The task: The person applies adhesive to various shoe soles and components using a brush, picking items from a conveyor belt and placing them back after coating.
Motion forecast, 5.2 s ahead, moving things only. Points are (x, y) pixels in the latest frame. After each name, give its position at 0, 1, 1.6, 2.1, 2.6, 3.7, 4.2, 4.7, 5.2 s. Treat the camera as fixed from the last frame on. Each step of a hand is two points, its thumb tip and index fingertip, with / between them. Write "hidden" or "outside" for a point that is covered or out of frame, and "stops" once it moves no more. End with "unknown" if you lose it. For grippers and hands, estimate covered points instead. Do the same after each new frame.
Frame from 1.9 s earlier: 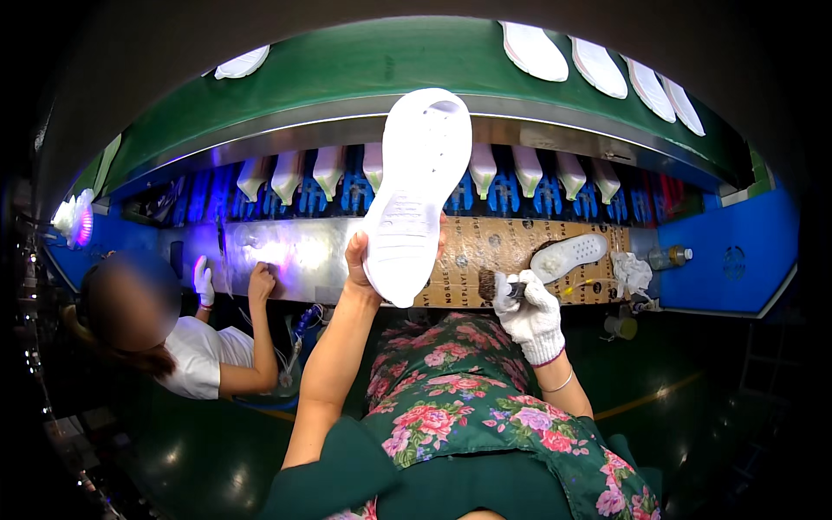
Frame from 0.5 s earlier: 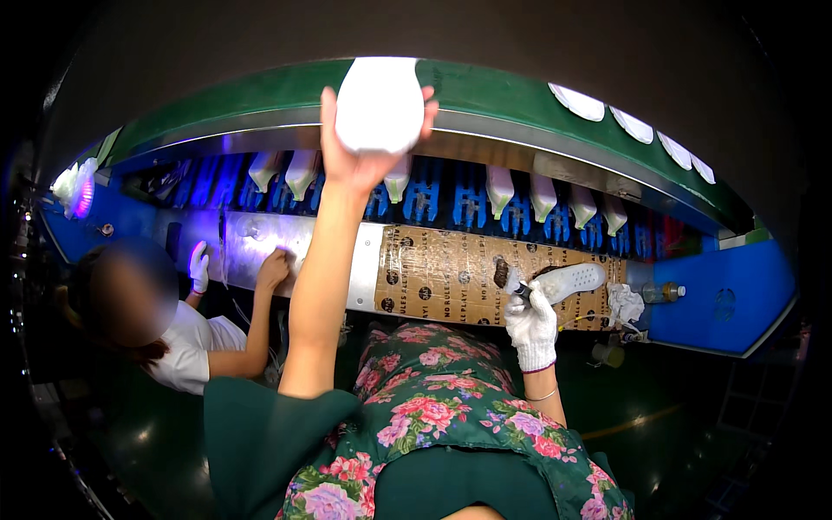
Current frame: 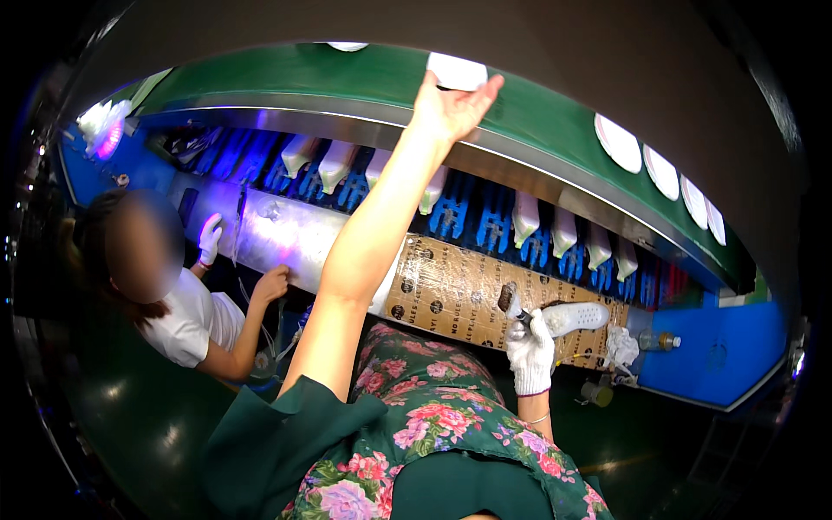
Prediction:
adhesive brush with black handle and feed tube: (519, 312) (550, 306) (523, 326) (548, 296) (549, 296) (467, 347) (470, 335) (466, 351) (479, 335)
white perforated shoe sole: (346, 45) (337, 224) (476, 344) (514, 324) (519, 325) (483, 271) (489, 257) (508, 275) (508, 295)
left hand: (429, 68)/(480, 78) (266, 186)/(247, 167) (451, 302)/(505, 339) (456, 290)/(530, 293) (453, 288)/(531, 296) (390, 238)/(486, 286) (402, 212)/(491, 247) (480, 220)/(510, 257) (528, 265)/(495, 276)
right hand: (534, 320)/(533, 311) (567, 311)/(563, 303) (531, 343)/(535, 329) (544, 328)/(556, 311) (549, 328)/(558, 313) (468, 376)/(468, 365) (469, 364)/(468, 351) (469, 379)/(467, 369) (482, 363)/(480, 354)

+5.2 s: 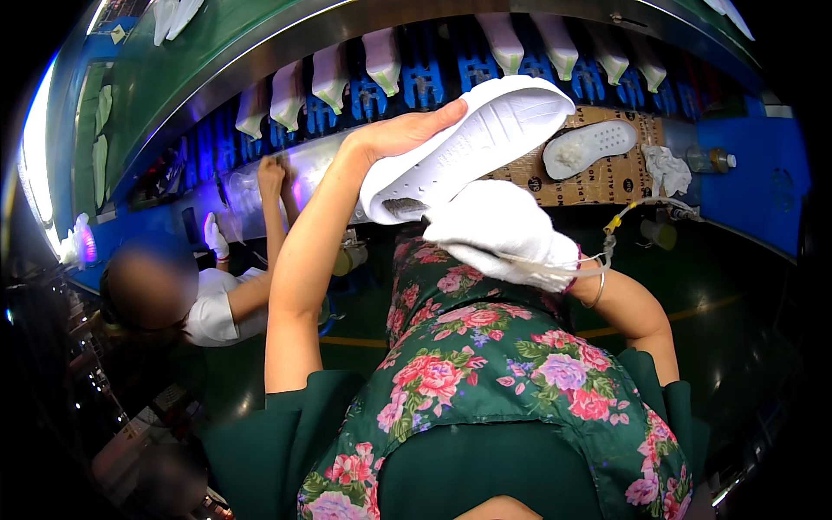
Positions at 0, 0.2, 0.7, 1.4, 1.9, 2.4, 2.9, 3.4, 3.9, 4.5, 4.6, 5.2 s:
adhesive brush with black handle and feed tube: (428, 213) (438, 202) (500, 133) (478, 172) (436, 151) (427, 139) (419, 164) (395, 211) (399, 223) (409, 232) (406, 222) (450, 108)
white perforated shoe sole: (465, 147) (465, 145) (451, 139) (437, 160) (446, 152) (424, 118) (386, 114) (367, 113) (371, 106) (405, 98) (402, 95) (408, 139)
left hand: (470, 100)/(461, 128) (478, 104)/(459, 120) (433, 123)/(465, 116) (380, 178)/(453, 135) (409, 167)/(465, 139) (376, 145)/(453, 106) (342, 135)/(425, 92) (318, 133)/(413, 92) (306, 137)/(407, 82) (310, 101)/(449, 90) (309, 99)/(444, 89) (356, 126)/(437, 117)
right hand: (450, 246)/(435, 238) (459, 235)/(448, 223) (512, 154)/(512, 134) (494, 205)/(496, 182) (465, 185)/(461, 154) (452, 186)/(447, 157) (438, 203)/(429, 176) (420, 236)/(405, 219) (425, 247)/(415, 233) (432, 251)/(430, 241) (429, 250)/(425, 234) (470, 136)/(462, 110)

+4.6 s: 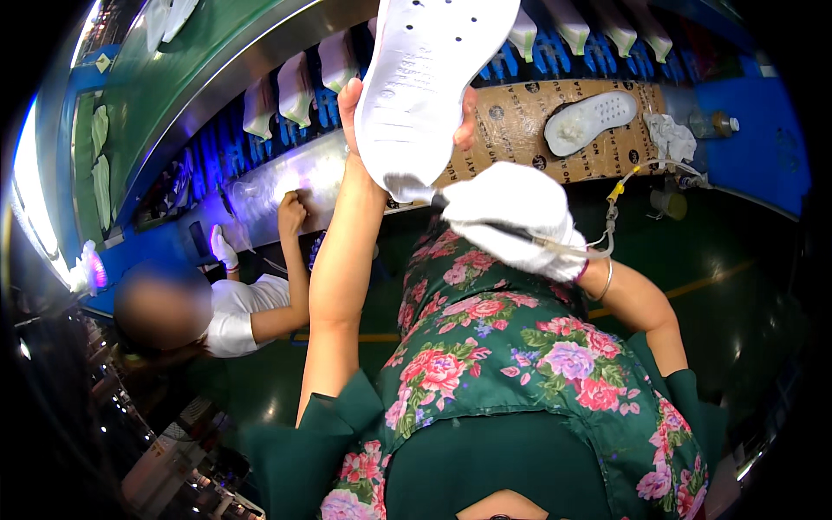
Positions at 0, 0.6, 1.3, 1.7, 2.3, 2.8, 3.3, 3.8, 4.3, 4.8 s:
adhesive brush with black handle and feed tube: (439, 200) (474, 82) (511, 165) (521, 159) (517, 161) (526, 167) (532, 169) (519, 173) (515, 167) (508, 160)
white perforated shoe sole: (424, 71) (428, 118) (355, 119) (282, 86) (298, 111) (307, 124) (217, 91) outside stops
white perforated shoe sole: (179, 14) (179, 14) (179, 14) (179, 14) (179, 14) (179, 14) hidden hidden hidden (146, 71)
left hand: (328, 81)/(464, 64) (375, 111)/(456, 95) (314, 178)/(381, 111) (250, 155)/(340, 82) (270, 198)/(355, 106) (273, 204)/(358, 117) (165, 149)/(261, 25) (255, 8)/(245, 3) outside (178, 84)/(161, 82)
right hand: (466, 228)/(460, 210) (496, 108)/(487, 82) (533, 166)/(526, 147) (543, 162)/(538, 146) (538, 163)/(532, 148) (544, 168)/(538, 153) (549, 172)/(544, 157) (536, 174)/(530, 160) (533, 169)/(528, 155) (525, 156)/(519, 143)

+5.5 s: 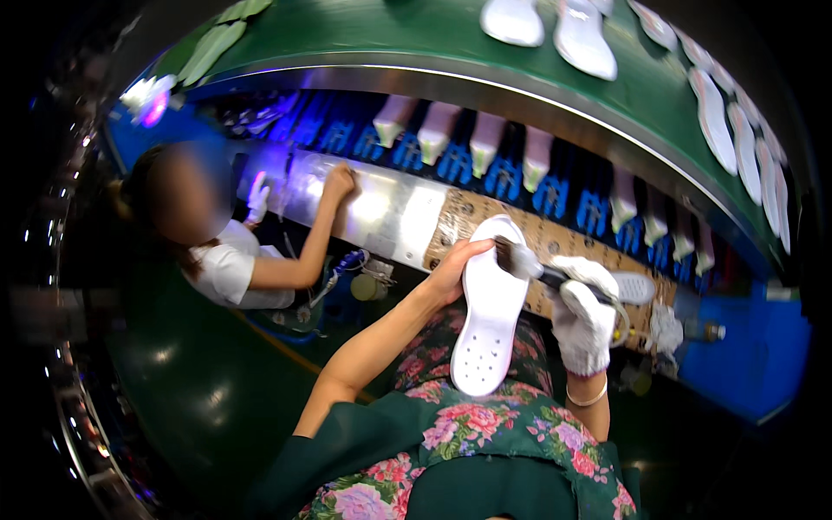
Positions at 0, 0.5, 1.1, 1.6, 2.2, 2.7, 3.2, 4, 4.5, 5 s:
adhesive brush with black handle and feed tube: (551, 276) (550, 261) (562, 246) (516, 244) (496, 253) (468, 282) (480, 270) (474, 279) (481, 288) (551, 254)
white perforated shoe sole: (491, 307) (511, 269) (521, 263) (493, 240) (458, 199) (444, 187) (474, 179) (516, 238) (505, 259) (506, 237)
left hand: (479, 235)/(501, 238) (459, 228)/(540, 246) (479, 229)/(537, 231) (449, 211)/(507, 208) (404, 183)/(503, 217) (388, 164)/(482, 184) (426, 142)/(514, 175) (533, 195)/(531, 219) (549, 231)/(530, 229) (503, 180)/(542, 227)
right hand: (564, 290)/(567, 270) (557, 284)/(565, 264) (555, 276)/(564, 259) (515, 285)/(515, 263) (496, 291)/(493, 271) (480, 312)/(479, 294) (478, 306)/(474, 288) (479, 310)/(471, 297) (495, 310)/(490, 297) (561, 267)/(563, 250)

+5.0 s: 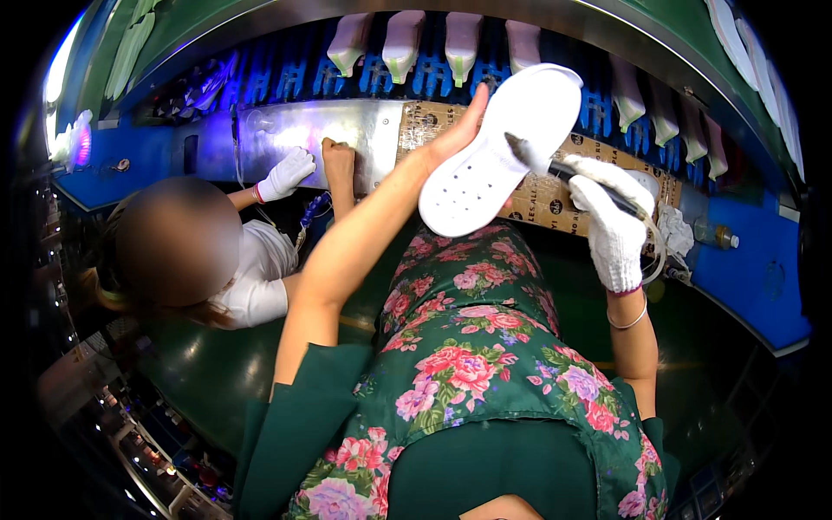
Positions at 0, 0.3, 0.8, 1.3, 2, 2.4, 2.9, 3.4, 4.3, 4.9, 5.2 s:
adhesive brush with black handle and feed tube: (559, 169) (553, 158) (547, 178) (552, 122) (518, 134) (548, 124) (508, 162) (526, 159) (504, 208) (492, 237) (489, 221)
white perforated shoe sole: (501, 151) (513, 159) (490, 154) (490, 150) (505, 126) (489, 104) (489, 90) (465, 74) (496, 77) (553, 113) (556, 118)
left hand: (485, 86)/(540, 135) (502, 137)/(526, 140) (434, 144)/(503, 128) (459, 152)/(525, 131) (460, 129)/(561, 123) (440, 112)/(538, 99) (424, 98)/(546, 87) (403, 85)/(521, 67) (419, 59)/(543, 67) (496, 52)/(579, 106) (499, 51)/(576, 99)
right hand: (573, 183)/(572, 163) (571, 175)/(571, 156) (561, 205)/(569, 183) (549, 192)/(562, 148) (527, 178)/(550, 143) (529, 193)/(566, 136) (527, 196)/(533, 179) (526, 210)/(529, 194) (518, 232)/(519, 215) (509, 260)/(508, 245) (502, 259)/(501, 241)

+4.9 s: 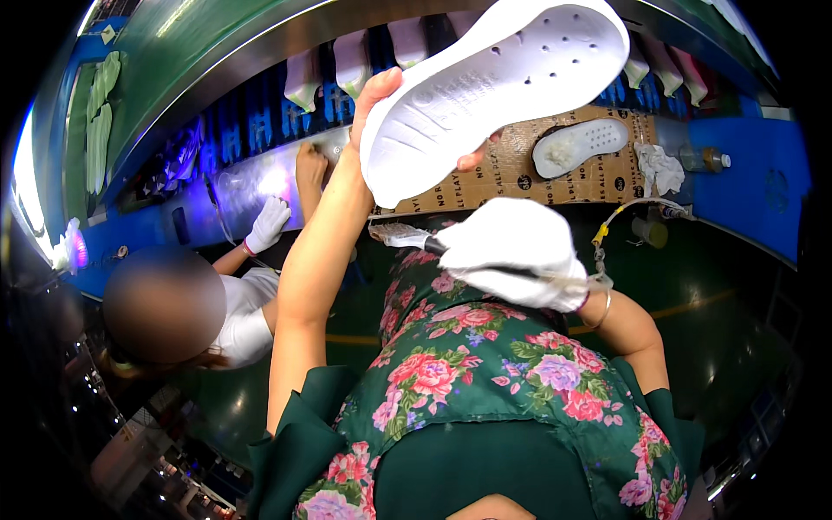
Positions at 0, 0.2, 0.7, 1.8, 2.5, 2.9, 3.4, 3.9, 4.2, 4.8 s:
adhesive brush with black handle and feed tube: (435, 244) (429, 230) (472, 158) (510, 210) (526, 188) (508, 183) (512, 181) (522, 195) (521, 184) (531, 180)
white perforated shoe sole: (478, 95) (484, 99) (440, 107) (403, 109) (365, 108) outside outside outside stops
white perforated shoe sole: hidden hidden hidden hidden hidden hidden hidden outside outside (410, 235)
left hand: (381, 64)/(490, 81) (385, 61)/(487, 75) (378, 81)/(461, 78) (322, 157)/(390, 115) (272, 145)/(380, 93) (201, 7)/outside outside outside (210, 37)/(201, 24) (347, 141)/(361, 133)
right hand: (463, 261)/(451, 249) (454, 262)/(444, 247) (496, 183)/(492, 158) (529, 211)/(524, 192) (544, 194)/(542, 178) (526, 186)/(523, 170) (533, 182)/(527, 170) (540, 201)/(536, 189) (539, 188)/(533, 176) (557, 189)/(551, 161)

